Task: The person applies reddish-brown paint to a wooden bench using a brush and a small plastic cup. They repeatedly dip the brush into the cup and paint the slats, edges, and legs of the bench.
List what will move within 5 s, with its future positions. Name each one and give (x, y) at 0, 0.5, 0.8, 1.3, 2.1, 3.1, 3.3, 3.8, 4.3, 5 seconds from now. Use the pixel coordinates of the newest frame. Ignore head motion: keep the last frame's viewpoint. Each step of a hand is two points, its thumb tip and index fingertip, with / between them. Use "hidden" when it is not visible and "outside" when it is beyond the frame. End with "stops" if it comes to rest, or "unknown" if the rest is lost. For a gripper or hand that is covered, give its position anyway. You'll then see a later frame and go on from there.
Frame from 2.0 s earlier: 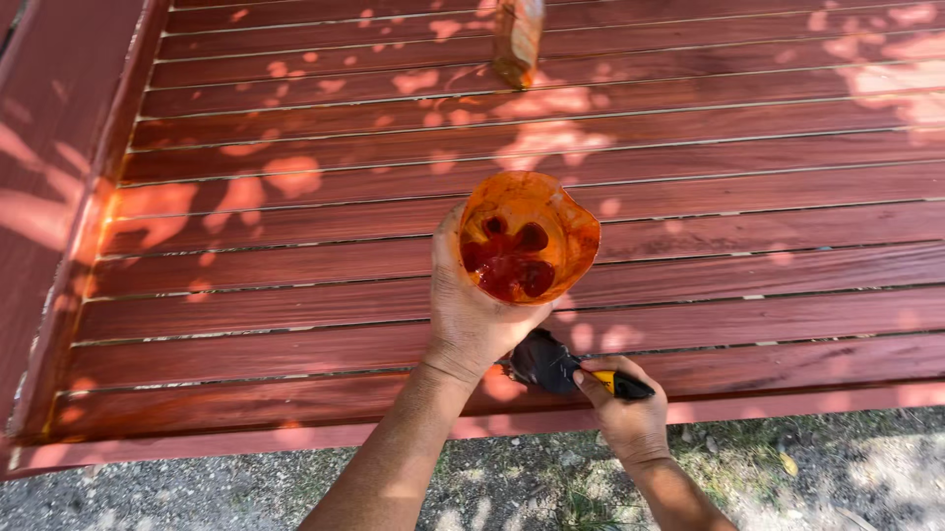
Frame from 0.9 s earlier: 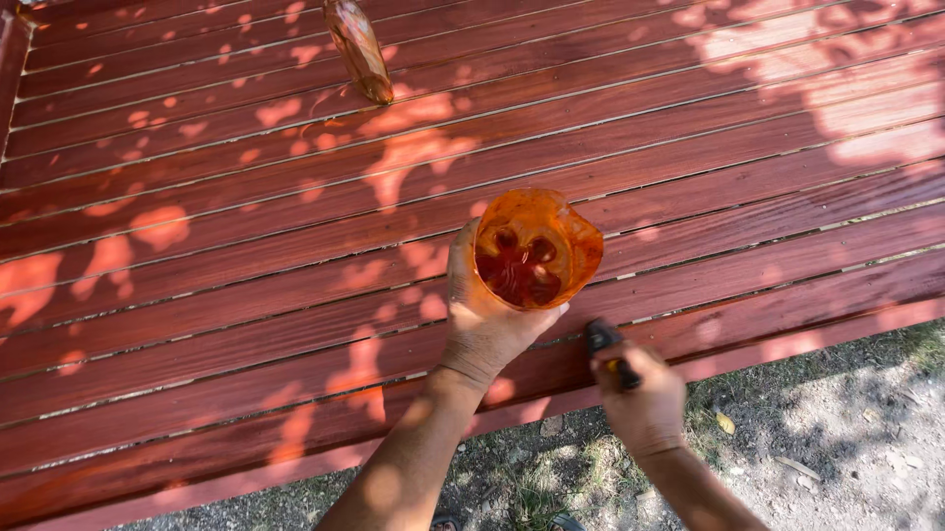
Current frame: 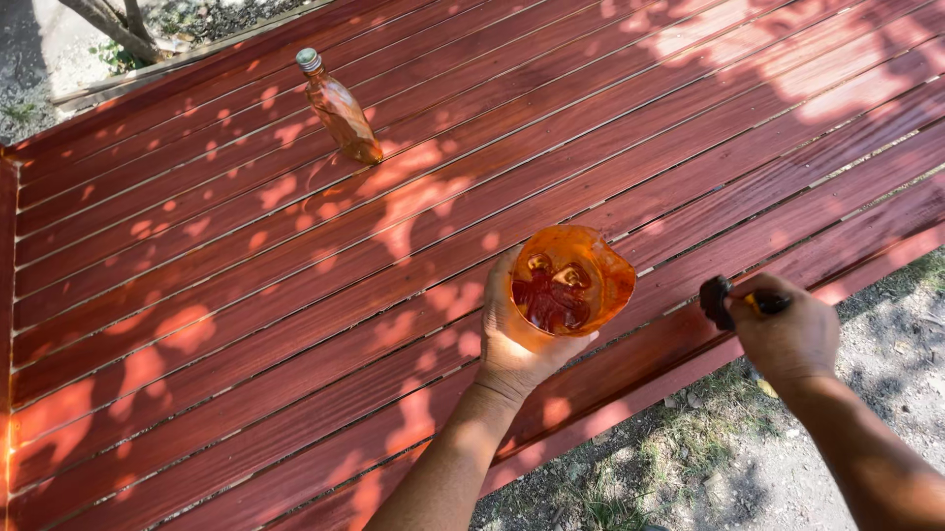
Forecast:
orange plastic cup: (570, 282) (656, 302) (842, 285) outside outside outside outside outside outside outside
black and yellow paintbrush: (741, 302) (887, 296) (884, 328) outside outside outside outside outside outside outside
left hand: (597, 326)/(538, 251) (717, 329)/(649, 264) (902, 346)/(815, 270) outside outside outside outside outside outside outside
right hand: (729, 300)/(728, 291) (866, 305)/(885, 280) (890, 359)/(876, 337) outside outside outside outside outside outside outside

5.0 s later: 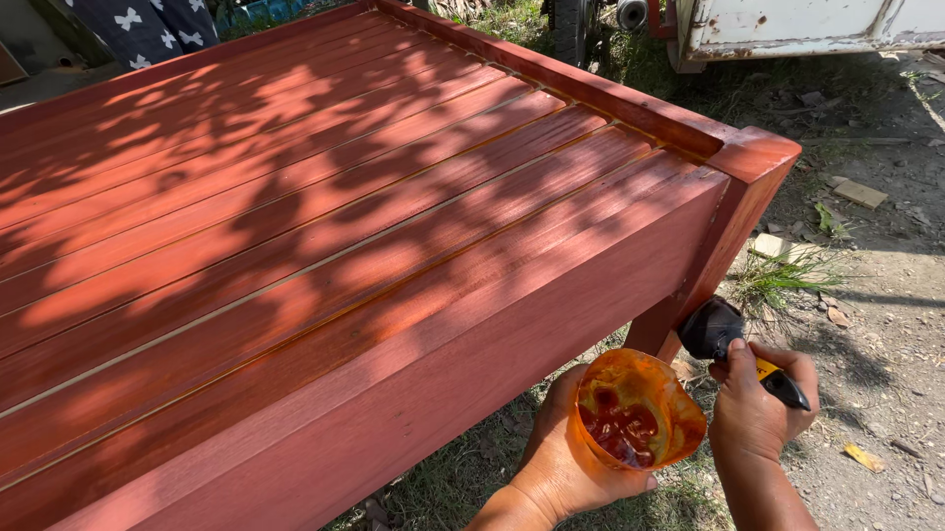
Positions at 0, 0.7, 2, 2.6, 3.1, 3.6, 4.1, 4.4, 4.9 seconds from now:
orange plastic cup: (636, 412) (642, 390) (644, 404) (636, 398) (615, 399) (634, 395) (662, 380) (665, 380) (639, 387)
black and yellow paintbrush: (737, 354) (708, 415) (811, 273) (718, 394) (704, 372) (830, 234) (845, 203) (771, 248) (745, 268)
left hand: (658, 477)/(604, 370) (662, 452)/(612, 357) (668, 480)/(619, 358) (656, 472)/(605, 358) (633, 457)/(589, 357) (647, 466)/(602, 351) (687, 456)/(631, 336) (682, 456)/(623, 335) (654, 463)/(610, 340)
right hand: (742, 339)/(752, 352) (693, 397)/(699, 404) (839, 271)/(861, 271) (732, 396)/(745, 400) (718, 365)/(729, 367) (846, 216)/(875, 222) (846, 191)/(882, 198) (749, 262)/(774, 273) (727, 293)/(752, 293)

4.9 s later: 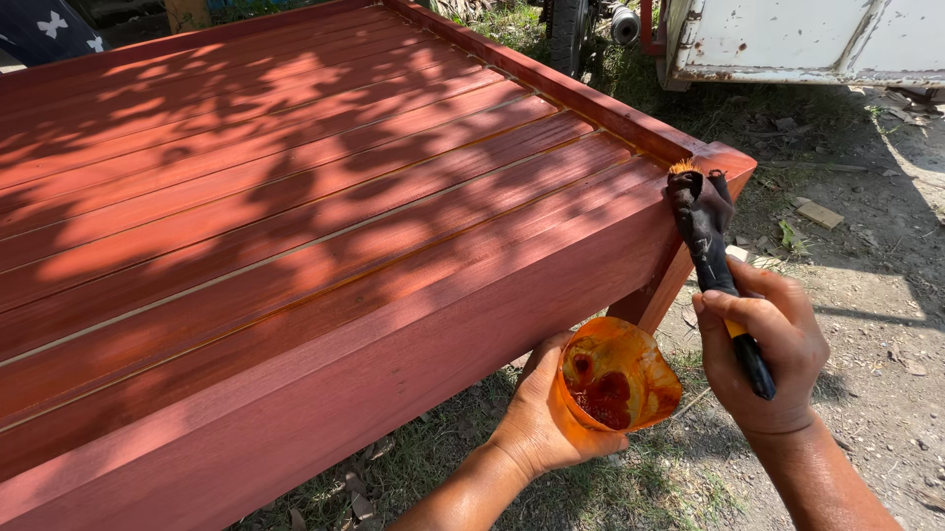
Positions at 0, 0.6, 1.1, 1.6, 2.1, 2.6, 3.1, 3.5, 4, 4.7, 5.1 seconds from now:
orange plastic cup: (617, 376) (591, 390) (560, 393) (554, 400) (569, 394) (568, 387) (545, 391) (532, 388) (523, 393) (526, 397) (530, 398)
black and yellow paintbrush: (715, 273) (670, 339) (635, 334) (649, 341) (577, 414) (660, 375) (636, 356) (623, 337) (599, 358) (602, 376) (603, 353)
left hand: (626, 443)/(593, 334) (605, 454)/(564, 353) (572, 454)/(534, 348) (567, 452)/(528, 361) (586, 456)/(547, 369) (583, 441)/(550, 366) (565, 445)/(519, 358) (550, 440)/(503, 356) (538, 446)/(492, 367) (539, 447)/(500, 373) (543, 446)/(501, 370)
right hand: (698, 294)/(719, 295) (656, 355)/(669, 359) (637, 376)/(633, 372) (656, 360)/(655, 353) (578, 434)/(575, 427) (657, 394)/(660, 376) (619, 372)/(623, 365) (624, 378)/(590, 366) (599, 397)/(578, 384) (597, 394)/(596, 387) (601, 370)/(601, 365)

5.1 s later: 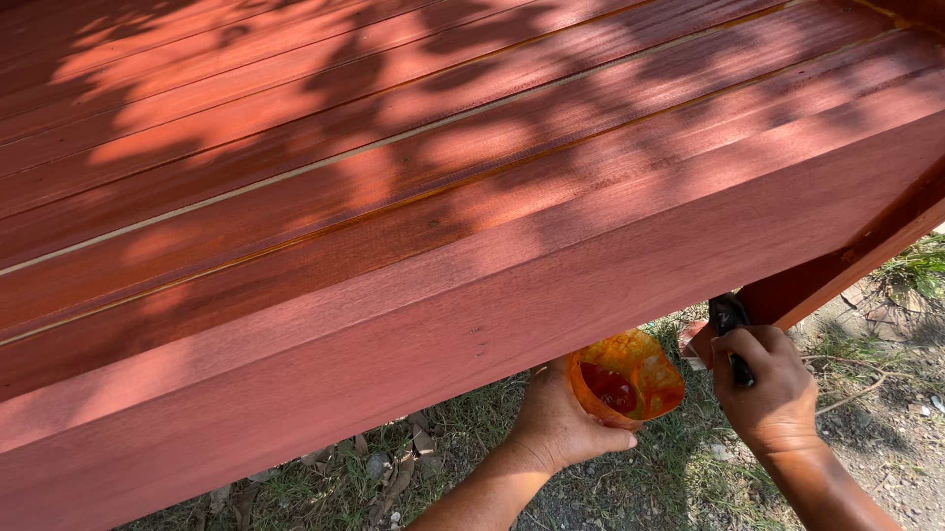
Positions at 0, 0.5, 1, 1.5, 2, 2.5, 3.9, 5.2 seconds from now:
orange plastic cup: (625, 379) (617, 376) (608, 384) (664, 384) (682, 426) (755, 405) (720, 417) outside
black and yellow paintbrush: (731, 335) (762, 322) (682, 353) (772, 333) (867, 309) outside (831, 378) outside
left hand: (635, 442)/(591, 338) (624, 443)/(593, 350) (617, 451)/(579, 349) (679, 460)/(638, 336) (709, 485)/(680, 350) (750, 508)/(714, 340) (722, 503)/(691, 357) unknown
right hand: (723, 355)/(724, 349) (752, 332)/(757, 327) (668, 386)/(668, 364) (753, 361)/(754, 350) (836, 326)/(845, 313) outside (888, 378)/(881, 376) outside

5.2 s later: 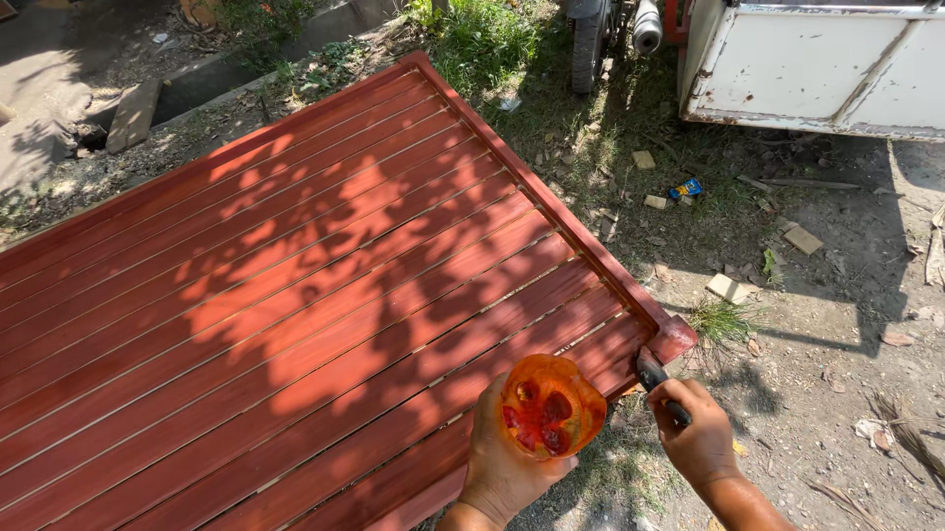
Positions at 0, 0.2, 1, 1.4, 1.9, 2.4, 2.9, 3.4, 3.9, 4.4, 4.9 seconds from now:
orange plastic cup: (551, 407) (553, 392) (493, 428) (346, 517) outside outside (353, 514) outside outside outside outside
black and yellow paintbrush: (660, 386) (701, 336) (625, 394) (474, 495) outside (492, 475) (672, 349) (636, 374) outside outside outside
left hand: (577, 455)/(521, 375) (578, 443)/(518, 365) (534, 473)/(462, 402) outside/(319, 488) outside outside (401, 530)/(339, 508) outside outside outside outside
right hand: (661, 405)/(659, 395) (695, 351)/(692, 346) (621, 406)/(624, 398) (465, 515)/(468, 505) outside (496, 479)/(501, 469) (664, 357)/(671, 356) (627, 390)/(633, 388) outside outside outside

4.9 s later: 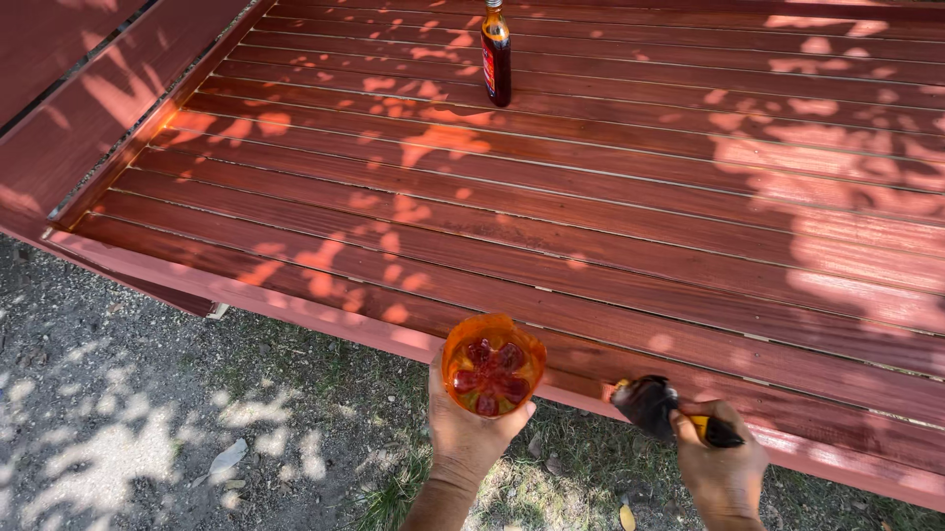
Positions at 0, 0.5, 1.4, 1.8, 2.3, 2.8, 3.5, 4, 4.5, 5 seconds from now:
orange plastic cup: (492, 366) (487, 428) (534, 474) (545, 442) (580, 449) (522, 427) (696, 491) (850, 522) (844, 513) (834, 508)
black and yellow paintbrush: (672, 413) (547, 453) (591, 504) (607, 456) (843, 493) (595, 441) (904, 503) outside outside outside
left hand: (531, 406)/(466, 346) (524, 463)/(465, 385) (564, 516)/(528, 439) (546, 459)/(546, 417) (589, 493)/(568, 420) (528, 469)/(501, 403) outside/(685, 461) outside/(840, 485) outside/(835, 476) outside/(827, 478)
right hand: (684, 397)/(689, 400) (559, 497)/(553, 476) outside/(591, 524) (609, 476)/(613, 465) (853, 500)/(858, 502) (580, 441)/(589, 443) (911, 521)/(932, 525) outside outside outside

